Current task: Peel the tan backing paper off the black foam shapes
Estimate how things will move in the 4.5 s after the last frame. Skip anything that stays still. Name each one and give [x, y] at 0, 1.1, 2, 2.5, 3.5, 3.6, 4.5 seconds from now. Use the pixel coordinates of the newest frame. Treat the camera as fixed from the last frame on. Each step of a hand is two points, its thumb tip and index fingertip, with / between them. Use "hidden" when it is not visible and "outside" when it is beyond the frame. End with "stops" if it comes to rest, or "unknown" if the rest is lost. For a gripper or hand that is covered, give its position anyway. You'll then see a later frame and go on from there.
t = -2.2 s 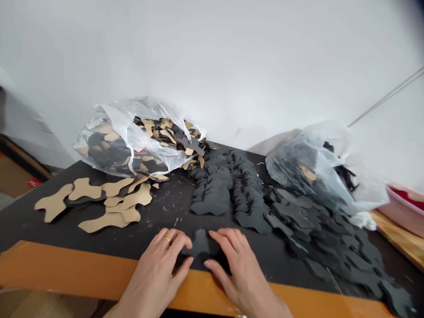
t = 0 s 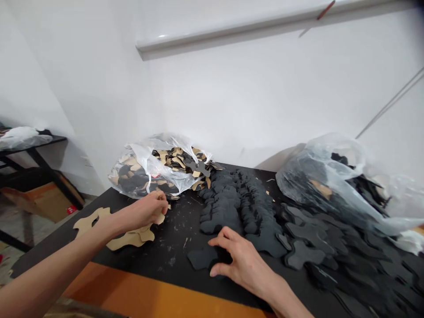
wide black foam base piece: [208, 259] [209, 248] stops
right hand: [211, 275]/[208, 246] [219, 237]/[226, 240] [220, 240]/[222, 237] [220, 240]/[220, 233] [214, 245]/[216, 250] [214, 246]/[216, 251] [220, 245]/[221, 246]

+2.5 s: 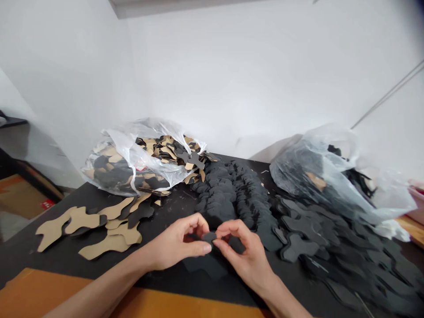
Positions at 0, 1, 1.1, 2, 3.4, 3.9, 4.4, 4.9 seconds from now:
thin adhesive black foam shape: [207, 239] [210, 255] [210, 255] [214, 246] [211, 247] [209, 252] stops
tan backing paper: hidden hidden hidden [211, 238] [205, 252] [204, 264] [204, 267] [203, 269]
left hand: [211, 242]/[206, 239] [209, 245]/[208, 246] [208, 245]/[208, 246] [210, 248]/[217, 257] [206, 237]/[215, 236] [193, 263]/[204, 259] stops
right hand: [217, 241]/[218, 235] [211, 249]/[213, 253] [211, 250]/[213, 253] [216, 246]/[217, 247] [214, 241]/[222, 234] [209, 250]/[221, 243] [213, 271]/[213, 260] [217, 273]/[208, 256]

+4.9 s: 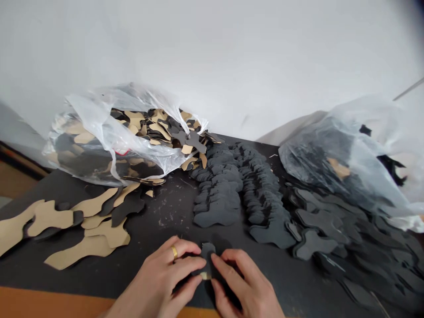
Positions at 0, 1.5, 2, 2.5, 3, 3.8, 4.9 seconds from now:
thin adhesive black foam shape: [208, 257] [205, 257] [205, 257] [208, 257] [208, 257] [202, 263] [204, 248]
tan backing paper: [205, 276] [204, 274] [205, 273] [205, 274] [205, 274] [204, 279] [196, 254]
left hand: [192, 268]/[207, 265] [188, 265]/[199, 263] [190, 265]/[201, 266] [191, 265]/[200, 267] [192, 263]/[199, 266] [180, 263]/[212, 252] [193, 259]/[206, 252]
right hand: [221, 279]/[210, 259] [219, 275]/[210, 255] [220, 273]/[211, 255] [225, 281]/[217, 270] [226, 280]/[217, 268] [225, 284]/[215, 271] [216, 262]/[209, 267]

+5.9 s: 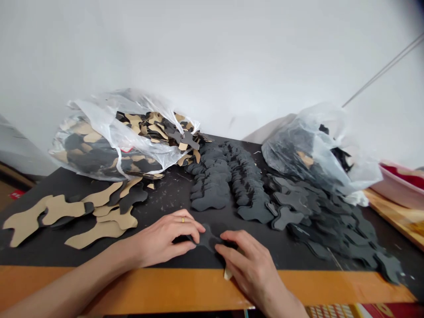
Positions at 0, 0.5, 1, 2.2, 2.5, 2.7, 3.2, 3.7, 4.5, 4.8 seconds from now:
wide black foam base piece: [207, 243] [207, 243] [207, 243] [207, 246] [206, 245] [208, 243] [288, 220] stops
thin adhesive black foam shape: [207, 238] [207, 239] [205, 242] [206, 243] [205, 242] [208, 241] [288, 219] stops
tan backing paper: [228, 273] [228, 276] [228, 276] [220, 274] [218, 278] [217, 285] [229, 276] stops
wide black foam base piece: [209, 201] [209, 201] [209, 201] [209, 201] [209, 201] [209, 201] [209, 201] [210, 201] [206, 228] [203, 241]
thin adhesive black foam shape: hidden hidden hidden hidden hidden hidden hidden [142, 190] [175, 197] [194, 219]
left hand: [194, 243]/[198, 249] [194, 244]/[197, 251] [190, 263]/[199, 255] [187, 255]/[208, 236] [188, 256]/[212, 225] [190, 262]/[213, 227] [148, 199]/[152, 196] [136, 196]/[147, 192] [171, 186]/[165, 185] [197, 206]/[193, 203]
right hand: [231, 251]/[217, 247] [228, 253]/[216, 247] [229, 254]/[217, 247] [216, 256]/[210, 231] [219, 259]/[208, 232] [214, 259]/[210, 231] [304, 207]/[308, 192] [217, 205]/[217, 199] [210, 227]/[218, 220] [212, 229]/[212, 233]

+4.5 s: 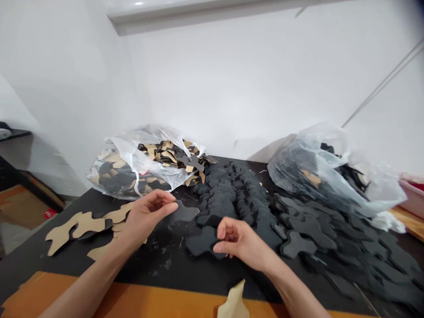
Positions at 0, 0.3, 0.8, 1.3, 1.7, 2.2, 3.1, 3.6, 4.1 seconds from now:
wide black foam base piece: [205, 243] [200, 252] stops
thin adhesive black foam shape: [181, 214] [198, 236] [206, 245] [206, 248] [206, 253] [206, 257] [209, 250] stops
left hand: [178, 204]/[173, 203] [200, 223]/[197, 221] [206, 234]/[207, 230] [204, 236]/[204, 231] [204, 240]/[205, 234] [205, 245]/[206, 239] [205, 236]/[205, 234] [205, 236]/[205, 230] [205, 242]/[210, 241]
right hand: [213, 246]/[221, 239] [215, 248]/[215, 252] [209, 234]/[215, 241] [206, 237]/[209, 243] [208, 246]/[208, 249] [213, 254]/[208, 252] [209, 243]/[209, 245] [206, 241]/[211, 245] [208, 246]/[213, 250]

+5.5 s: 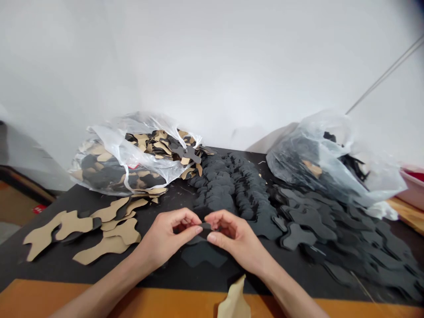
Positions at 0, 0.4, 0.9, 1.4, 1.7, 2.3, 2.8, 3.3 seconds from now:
thin adhesive black foam shape: [205, 230] [200, 247] [200, 253] [195, 245] [199, 234] [197, 236] [205, 230] [207, 245]
left hand: [201, 228]/[199, 230] [201, 236]/[200, 241] [196, 244]/[196, 250] [198, 235]/[194, 240] [196, 228]/[193, 235] [201, 238]/[199, 234] [198, 235]/[200, 232] [193, 257]/[206, 254]
right hand: [207, 233]/[208, 229] [204, 238]/[209, 241] [203, 243]/[207, 247] [211, 236]/[203, 236] [213, 245]/[205, 251] [212, 234]/[207, 235] [206, 237]/[215, 212] [211, 251]/[212, 242]

